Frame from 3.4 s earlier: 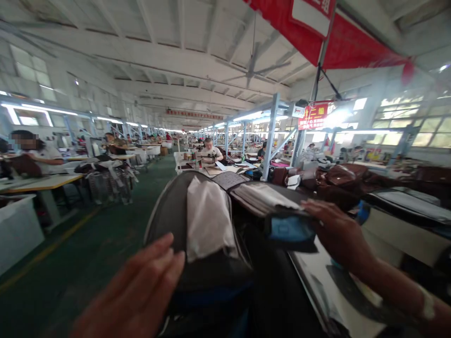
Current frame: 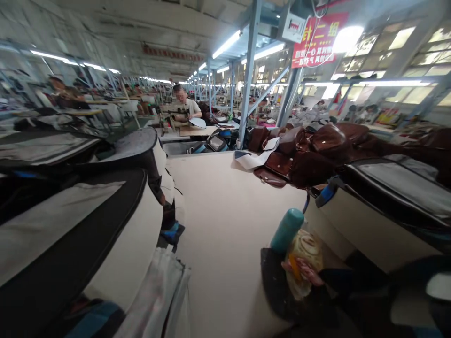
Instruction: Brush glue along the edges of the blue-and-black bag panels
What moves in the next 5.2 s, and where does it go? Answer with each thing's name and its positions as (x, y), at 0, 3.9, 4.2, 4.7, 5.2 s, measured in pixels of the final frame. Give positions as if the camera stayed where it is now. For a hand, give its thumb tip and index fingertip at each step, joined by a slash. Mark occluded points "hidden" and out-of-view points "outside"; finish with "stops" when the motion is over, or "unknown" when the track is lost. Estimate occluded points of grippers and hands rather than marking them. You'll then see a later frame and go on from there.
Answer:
black bag panel with light blue stripe: hidden outside outside (242, 337) (244, 316)
yellow-handled glue brush: (295, 268) (295, 268) (295, 268) (296, 263) (319, 295)

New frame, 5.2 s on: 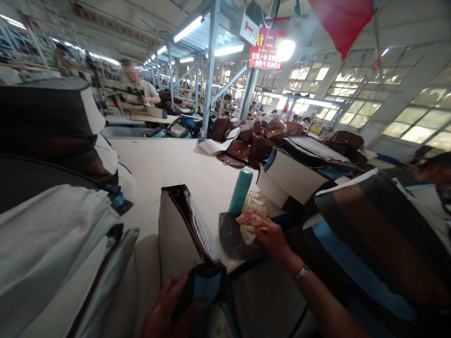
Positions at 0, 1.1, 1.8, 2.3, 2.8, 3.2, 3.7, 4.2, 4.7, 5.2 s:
black bag panel with light blue stripe: (190, 249) (192, 251) (193, 251) (195, 252) (196, 250) (196, 250) (198, 252) (195, 254) (199, 282) (194, 271)
yellow-handled glue brush: (259, 228) (262, 246) (279, 261) (275, 282) (307, 262) (305, 260) (307, 274) (287, 258) outside (205, 337)
left hand: (195, 294)/(190, 278) (201, 277)/(198, 263) (215, 271)/(218, 246) (218, 269)/(223, 243) (217, 268)/(222, 244) (215, 273)/(221, 248) (218, 280)/(233, 259) (215, 284)/(228, 264) (168, 270)/(163, 258) (184, 273)/(161, 259)
right hand: (254, 227)/(253, 230) (263, 251)/(262, 254) (260, 241)/(271, 248) (263, 256)/(269, 264) (283, 251)/(291, 258) (282, 246)/(290, 254) (282, 258)/(293, 271) (276, 242)/(286, 250) (267, 274)/(258, 277) (212, 271)/(212, 272)

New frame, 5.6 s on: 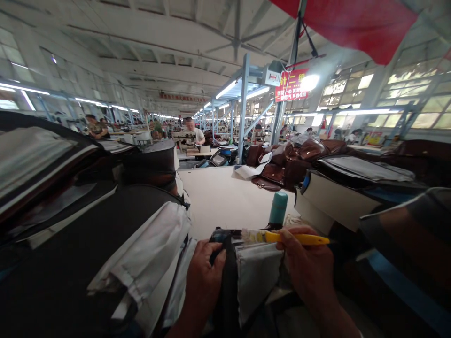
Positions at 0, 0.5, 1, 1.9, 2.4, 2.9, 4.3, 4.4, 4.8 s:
black bag panel with light blue stripe: (245, 268) (241, 268) (256, 262) (228, 243) (217, 236) (227, 257) (229, 254) (229, 255) (228, 257)
yellow-handled glue brush: (282, 238) (254, 243) (373, 259) (366, 286) (322, 272) (268, 250) (279, 252) (268, 254) (264, 251)
left hand: (225, 249)/(225, 249) (224, 248)/(226, 249) (230, 241)/(231, 239) unknown
right hand: (284, 232)/(289, 233) (251, 243)/(252, 244) (374, 257)/(384, 259) (369, 283)/(375, 288) (322, 267)/(329, 267) (263, 250)/(267, 253) (269, 251)/(274, 254) (266, 254)/(272, 258) (255, 256)/(260, 257)

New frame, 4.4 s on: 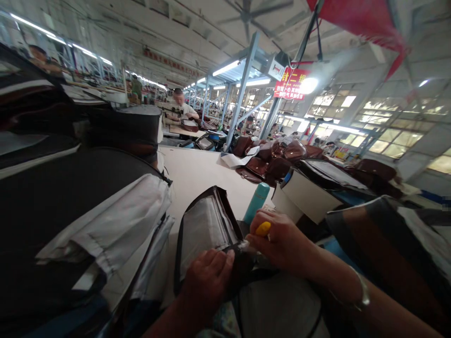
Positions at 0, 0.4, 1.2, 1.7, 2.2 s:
black bag panel with light blue stripe: (211, 235) (210, 237) (217, 246) (220, 244) (229, 251)
yellow-handled glue brush: (255, 235) (250, 232) (258, 285) (255, 250) (272, 216)
left hand: (229, 264)/(236, 254) (233, 270)/(239, 263) (196, 244)/(201, 239) (207, 239)/(214, 232) (217, 236)/(224, 232)
right hand: (253, 235)/(259, 238) (241, 236)/(246, 237) (267, 256)/(263, 258) (267, 232)/(266, 236) (253, 215)/(259, 216)

